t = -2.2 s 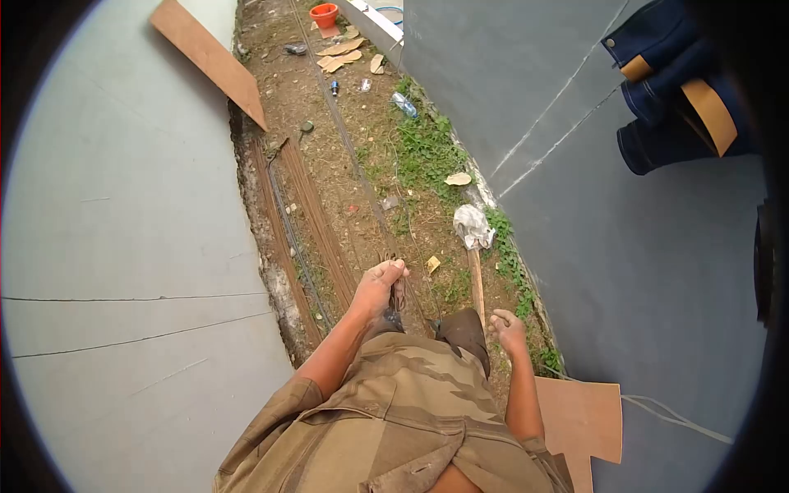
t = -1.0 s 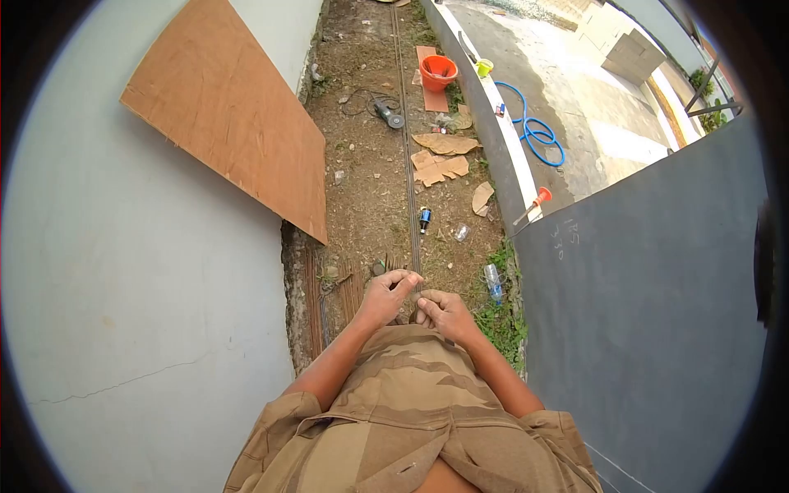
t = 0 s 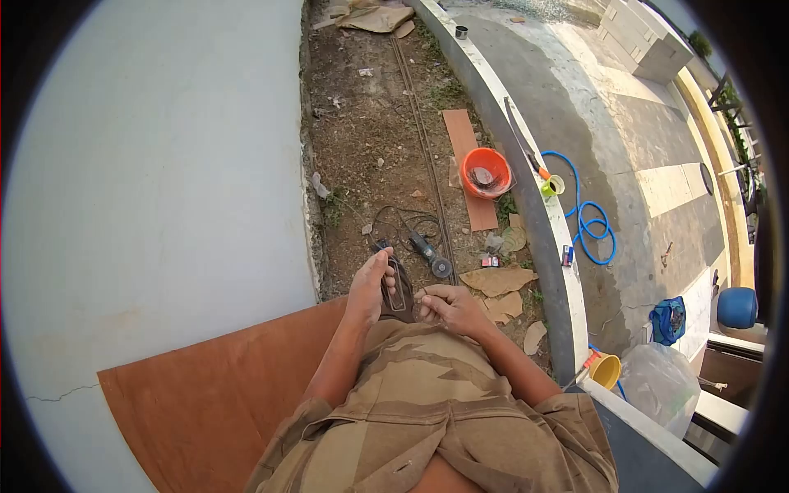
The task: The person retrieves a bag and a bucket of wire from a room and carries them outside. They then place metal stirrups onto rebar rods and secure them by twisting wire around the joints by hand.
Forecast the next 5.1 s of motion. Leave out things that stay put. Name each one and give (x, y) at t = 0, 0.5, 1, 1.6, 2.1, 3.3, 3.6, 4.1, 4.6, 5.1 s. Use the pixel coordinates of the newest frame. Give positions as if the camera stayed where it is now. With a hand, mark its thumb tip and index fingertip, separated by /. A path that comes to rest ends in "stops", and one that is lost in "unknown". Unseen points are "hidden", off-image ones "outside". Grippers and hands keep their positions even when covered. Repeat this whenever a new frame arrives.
bunch of metal stirrups: (392, 283) (329, 98) (331, 17) outside outside (394, 27) (399, 30) stops
tangle of thin scrap wire: hidden hidden hidden hidden hidden (388, 100) (387, 106) (334, 108) (355, 109) (361, 107)
left hand: (380, 255)/(393, 254) (327, 80)/(335, 88) (336, 9)/(338, 15) outside outside (396, 26)/(392, 28) (399, 31)/(395, 32) stops
right hand: (425, 297)/(417, 299) (361, 122)/(356, 126) (340, 16)/(342, 20) outside (344, 5)/(352, 10) (394, 96)/(394, 108) (378, 103)/(382, 110) (337, 111)/(334, 117) (357, 108)/(344, 117) (395, 76)/(392, 90)

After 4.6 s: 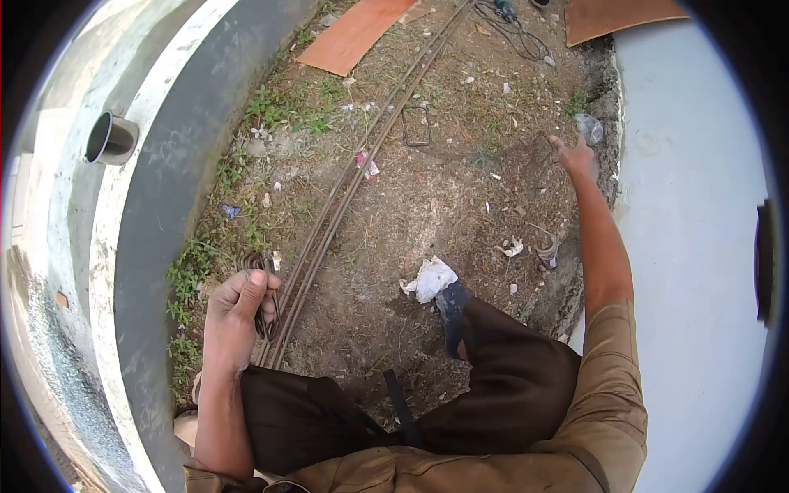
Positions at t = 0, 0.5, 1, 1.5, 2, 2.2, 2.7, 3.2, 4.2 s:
bunch of metal stirrups: (263, 293) (271, 291) (246, 326) (246, 381) (274, 309) (281, 314) (256, 315) (302, 207) (267, 254)
brown paper cement bag: (185, 429) (185, 429) (185, 429) (185, 429) (185, 429) (185, 429) (185, 429) (185, 429) outside
tangle of thin scrap wire: (542, 154) (525, 155) (525, 155) (525, 155) hidden hidden hidden hidden hidden
left hand: (262, 271)/(279, 289) (273, 283)/(289, 300) (248, 305)/(267, 324) (220, 351)/(245, 361) (241, 284)/(259, 284) (246, 298)/(260, 296) (222, 320)/(239, 321) (296, 357)/(283, 347) (364, 475)/(365, 475)
right hand: (551, 139)/(580, 138) (546, 3)/(553, 9) unknown

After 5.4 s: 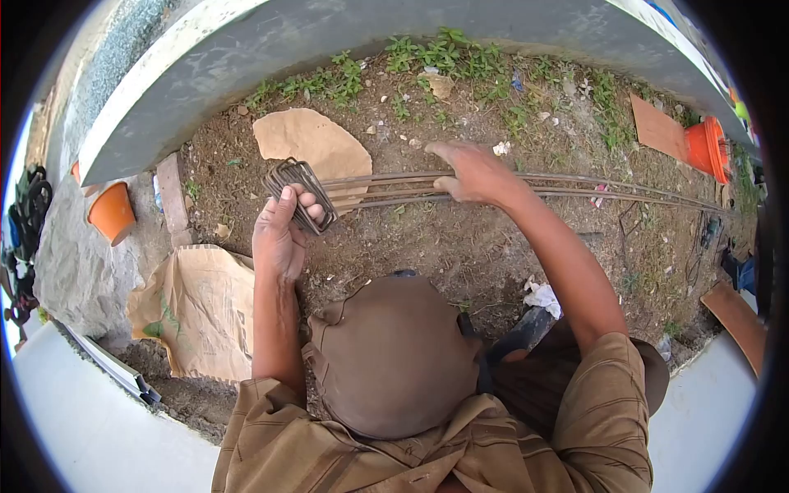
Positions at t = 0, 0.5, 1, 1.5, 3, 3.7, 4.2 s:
bunch of metal stirrups: (300, 195) (246, 222) (301, 211) (381, 181) (410, 182) (399, 179) (391, 180)
bundle of long rebar rods: (549, 185) (532, 188) (547, 184) (570, 176) (586, 180) (597, 182) (594, 182)
left hand: (286, 191)/(299, 191) (239, 214)/(247, 214) (304, 199)/(312, 202) (390, 168)/(395, 173) (411, 171)/(420, 173) (391, 170)/(397, 173) (376, 168)/(382, 171)
right hand: (440, 183)/(431, 146) (462, 203)/(457, 187) (465, 201)/(466, 184) (456, 174)/(465, 168) (418, 173)/(411, 180) (448, 173)/(448, 181) (609, 185)/(606, 186)

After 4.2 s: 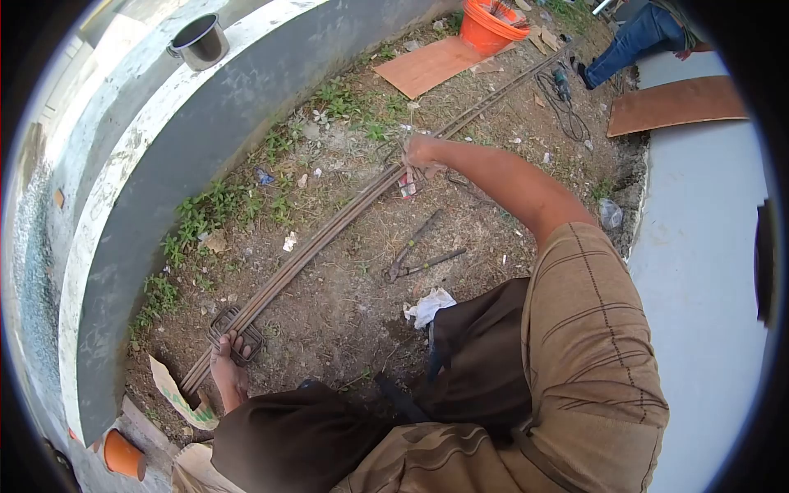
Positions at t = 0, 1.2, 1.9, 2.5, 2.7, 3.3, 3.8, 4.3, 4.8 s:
bunch of metal stirrups: (237, 335) (248, 312) (305, 227) (442, 123) hidden hidden hidden hidden hidden
bundle of long rebar rods: (380, 187) (372, 195) (383, 184) (386, 182) (394, 175) (385, 181) (404, 166) stops
single rectangular metal stirrup: (460, 166) (460, 166) (460, 166) (460, 166) (460, 166) (460, 166) (460, 166) (466, 163) (592, 164)
left hand: (221, 337)/(227, 334) (244, 300)/(256, 297) (243, 307)/(253, 306) (249, 302)/(258, 304) (251, 302)/(259, 301) (253, 308)/(259, 307) (318, 348)/(321, 350) (401, 261)/(398, 262) (422, 273)/(425, 225)
right hand: (408, 167)/(408, 169) (255, 307)/(258, 291) (304, 227)/(305, 225) (429, 123)/(438, 113) (355, 207)/(354, 192) (394, 159)/(397, 155) (466, 186)/(465, 180) (458, 181)/(459, 179) (608, 171)/(602, 166)

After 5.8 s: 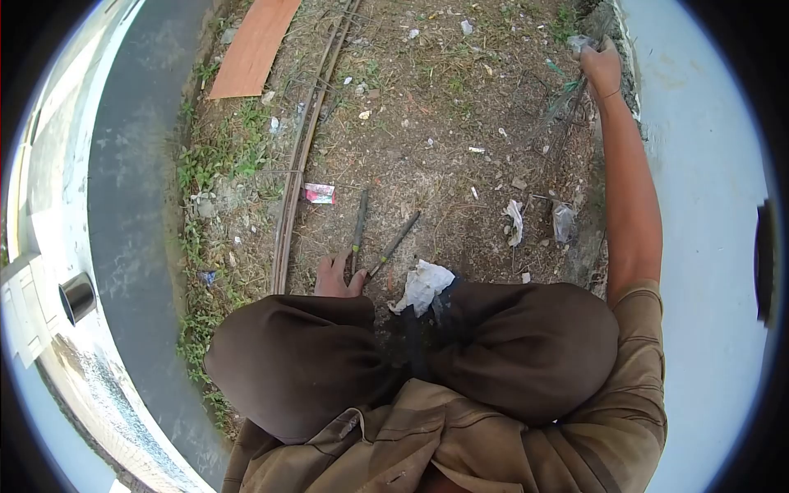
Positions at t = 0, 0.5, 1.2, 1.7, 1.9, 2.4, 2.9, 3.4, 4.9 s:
long-handled pincers: (372, 246) (372, 246) (374, 62) (401, 55) (427, 62) stops
left hand: (362, 273)/(347, 251) (336, 281)/(328, 261) (271, 235)/(269, 223) (215, 212)/(218, 203) (203, 174)/(205, 167) (200, 114)/(200, 113) (250, 28)/(247, 34) outside unknown
right hand: (582, 45)/(585, 40) (402, 246)/(374, 217) (384, 67)/(409, 67) (389, 22)/(390, 13) (399, 43)/(398, 34) outside outside outside outside

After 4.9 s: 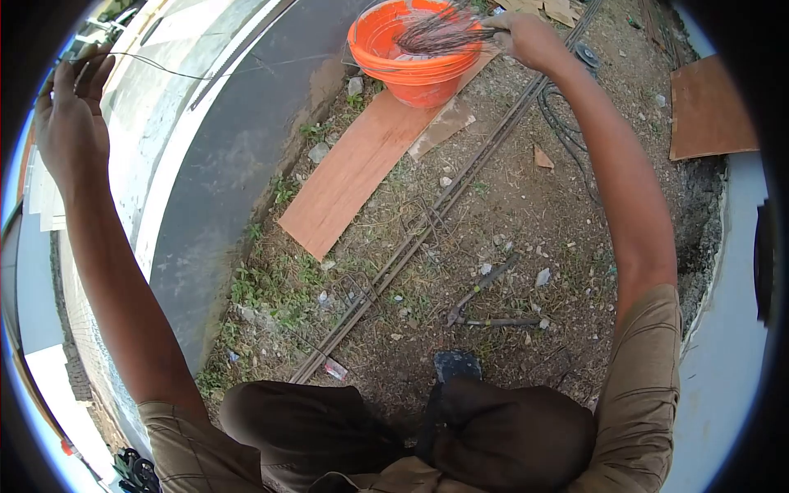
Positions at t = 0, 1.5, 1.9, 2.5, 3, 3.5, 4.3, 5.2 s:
bundle of long rebar rods: (360, 308) (360, 308) (360, 308) (360, 308) (360, 308) (360, 308) (419, 214) (430, 198)
bundle of tie wire: (438, 35) hidden hidden (415, 50) stops
thin strand of tie wire: (166, 69) (378, 225) (374, 221) (370, 228) hidden hidden hidden hidden
right hand: (497, 36)/(490, 25) (454, 229)/(462, 230) (463, 190)/(472, 195) (475, 206)/(483, 200) (469, 203)/(472, 208) (471, 196)/(471, 202) (470, 198)/(468, 197) (492, 202)/(487, 192)

